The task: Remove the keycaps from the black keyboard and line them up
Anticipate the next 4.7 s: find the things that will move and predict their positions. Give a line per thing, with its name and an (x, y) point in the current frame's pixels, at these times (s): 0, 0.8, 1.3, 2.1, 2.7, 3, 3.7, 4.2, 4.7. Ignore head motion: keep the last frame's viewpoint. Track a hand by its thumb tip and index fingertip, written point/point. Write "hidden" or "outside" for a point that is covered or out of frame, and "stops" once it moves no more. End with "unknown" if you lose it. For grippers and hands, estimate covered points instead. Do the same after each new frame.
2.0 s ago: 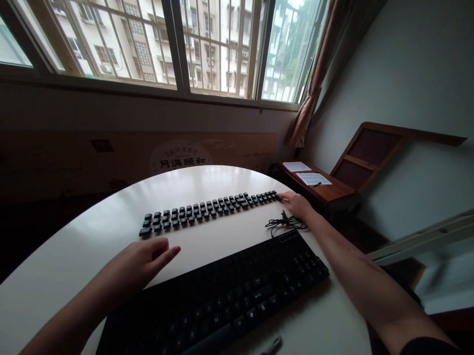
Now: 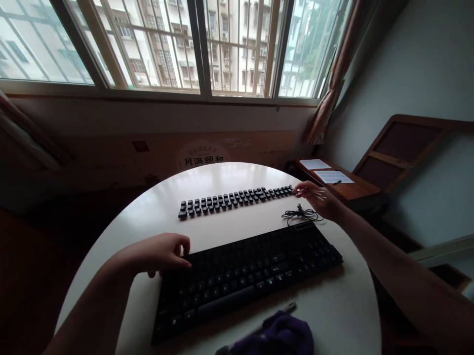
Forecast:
wire keycap puller: (311, 192) (326, 211) (323, 205) (196, 259) (198, 272) (193, 296) (215, 241) stops
wide black keycap: hidden hidden hidden hidden hidden hidden (191, 260) (196, 257) (188, 245)
left hand: (187, 266)/(184, 260) (200, 262)/(191, 258) (204, 262)/(188, 263) (191, 268)/(188, 267) (189, 278)/(193, 271) (189, 277)/(192, 269) (194, 248)/(196, 251) (195, 261)/(200, 255) (186, 247)/(190, 243)
right hand: (300, 192)/(294, 192) (319, 215)/(316, 214) (314, 208)/(312, 206) (182, 270)/(186, 279) (185, 291)/(190, 292) (178, 322)/(185, 311) (205, 245)/(205, 251) (204, 242)/(205, 248) (205, 240)/(207, 249)

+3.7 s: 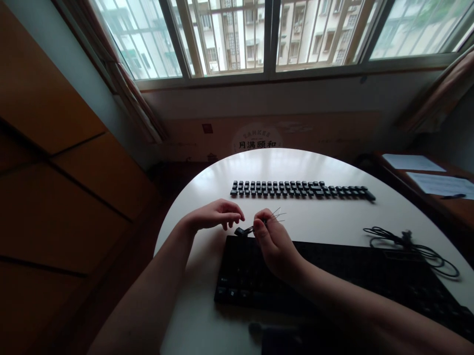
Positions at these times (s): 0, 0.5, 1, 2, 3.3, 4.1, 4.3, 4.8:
wire keycap puller: (263, 223) (261, 221) (262, 222) (256, 229) (255, 231) (250, 244) (249, 248) (246, 253)
wide black keycap: (241, 233) (245, 231) (238, 218) (233, 197) (232, 196) (231, 200) stops
left hand: (243, 223)/(243, 225) (243, 234)/(247, 230) (237, 219)/(239, 217) (231, 200)/(233, 199) (233, 201)/(227, 198) (260, 228)/(245, 231) (260, 230)/(245, 233) (261, 235)/(246, 235)
right hand: (254, 223)/(253, 228) (252, 220)/(253, 225) (254, 219)/(254, 227) (247, 228)/(248, 235) (244, 231)/(246, 239) (240, 249)/(244, 256) (240, 252)/(244, 258) (237, 260)/(242, 264)

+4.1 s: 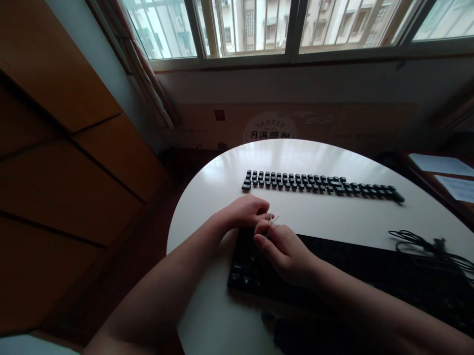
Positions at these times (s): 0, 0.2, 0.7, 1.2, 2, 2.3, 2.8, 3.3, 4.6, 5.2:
wire keycap puller: (266, 234) (265, 237) (261, 242) (261, 251) (286, 208) (285, 205) (301, 224) (329, 232) (366, 243) (371, 240)
black keycap: hidden hidden hidden hidden (262, 217) (262, 215) (278, 228) (273, 215) (256, 187) (256, 188)
left hand: (273, 219)/(258, 220) (273, 221)/(258, 222) (274, 226)/(259, 224) (273, 224)/(259, 223) (270, 210)/(269, 208) (267, 219)/(271, 213) (277, 233)/(282, 229) (270, 218)/(283, 214) (254, 191)/(259, 188) (254, 190)/(256, 191)
right hand: (256, 238)/(259, 245) (255, 241)/(259, 247) (252, 249)/(257, 253) (249, 261)/(256, 261) (282, 206)/(279, 212) (277, 203)/(276, 207) (285, 225)/(287, 226) (312, 232)/(312, 237) (351, 236)/(346, 250) (354, 234)/(348, 245)

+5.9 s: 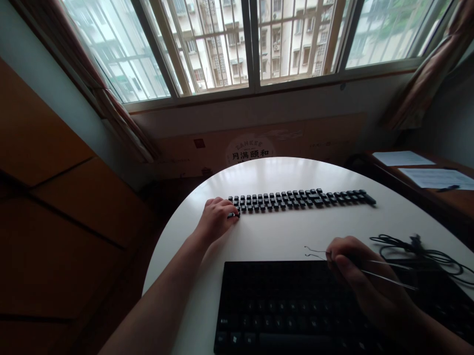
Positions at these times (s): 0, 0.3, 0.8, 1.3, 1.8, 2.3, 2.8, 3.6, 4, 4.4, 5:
wire keycap puller: (350, 259) (349, 261) (349, 260) (343, 259) (310, 306) (271, 286) (273, 284) (268, 303) (286, 280) (301, 255) (322, 276)
black keycap: hidden hidden hidden hidden hidden hidden hidden hidden hidden (283, 266) (290, 254)
left hand: (236, 217)/(238, 215) (236, 218)/(238, 212) (237, 217)/(238, 214) (233, 207)/(230, 208) (273, 242)/(258, 250) (278, 247)/(264, 257) (279, 255)/(263, 262) (282, 252)/(265, 259) (281, 252)/(264, 259) (276, 242)/(274, 241) (285, 260)/(287, 262)
right hand: (335, 259)/(331, 266) (335, 259)/(331, 266) (336, 261)/(332, 268) (331, 257)/(326, 261) (303, 318)/(297, 309) (257, 291)/(264, 295) (258, 294)/(263, 297) (251, 318)/(258, 315) (267, 290)/(270, 294) (285, 262)/(290, 265) (305, 281)/(312, 284)

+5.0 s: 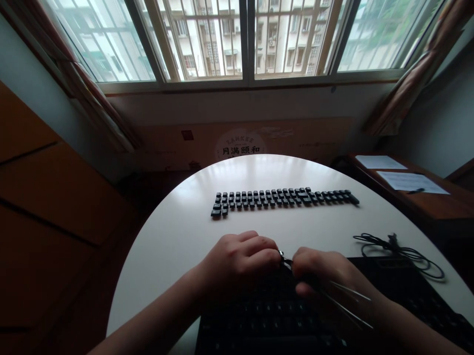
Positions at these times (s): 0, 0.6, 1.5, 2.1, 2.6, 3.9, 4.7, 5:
wire keycap puller: (313, 280) (303, 271) (300, 289) (303, 293) (317, 288) (309, 282) stops
black keycap: (280, 256) (280, 260) (227, 210) hidden hidden (234, 216) (231, 212) (232, 212)
left hand: (274, 263)/(276, 264) (275, 263)/(277, 265) (227, 208)/(234, 207) (231, 199)/(237, 198) (235, 213)/(243, 208) (234, 219)/(236, 213) (231, 215)/(233, 210) (231, 214)/(233, 210)
right hand: (296, 286)/(302, 288) (286, 276)/(290, 276) (285, 299)/(287, 293) (289, 307)/(294, 301) (297, 288)/(300, 291) (292, 280)/(297, 289) (289, 281)/(294, 290) (288, 282)/(293, 290)

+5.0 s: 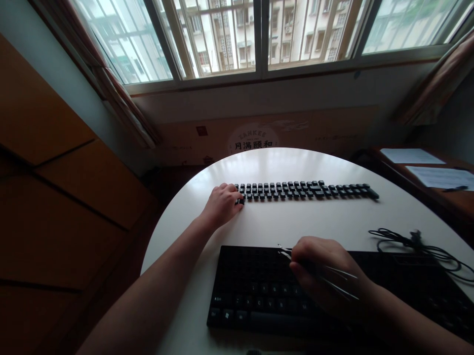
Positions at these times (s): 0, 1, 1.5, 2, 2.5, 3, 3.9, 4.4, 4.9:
wire keycap puller: (310, 265) (309, 258) (286, 270) (278, 273) (280, 289) (309, 249) (310, 235) (318, 224) (309, 233)
black keycap: hidden hidden hidden hidden hidden (281, 259) (287, 230) (263, 201) (251, 203)
left hand: (241, 204)/(243, 200) (251, 197)/(239, 210) (287, 236)/(277, 236) (288, 238)/(274, 242) (286, 238)/(274, 242) (285, 235)/(275, 234) (287, 234)/(289, 231) (264, 206)/(270, 203) (249, 205)/(254, 207)
right hand: (292, 264)/(297, 271) (291, 263)/(291, 262) (272, 281)/(274, 283) (265, 283)/(270, 286) (258, 300)/(266, 299) (291, 252)/(294, 257) (294, 238)/(296, 238) (303, 225)/(306, 228) (297, 235)/(299, 236)

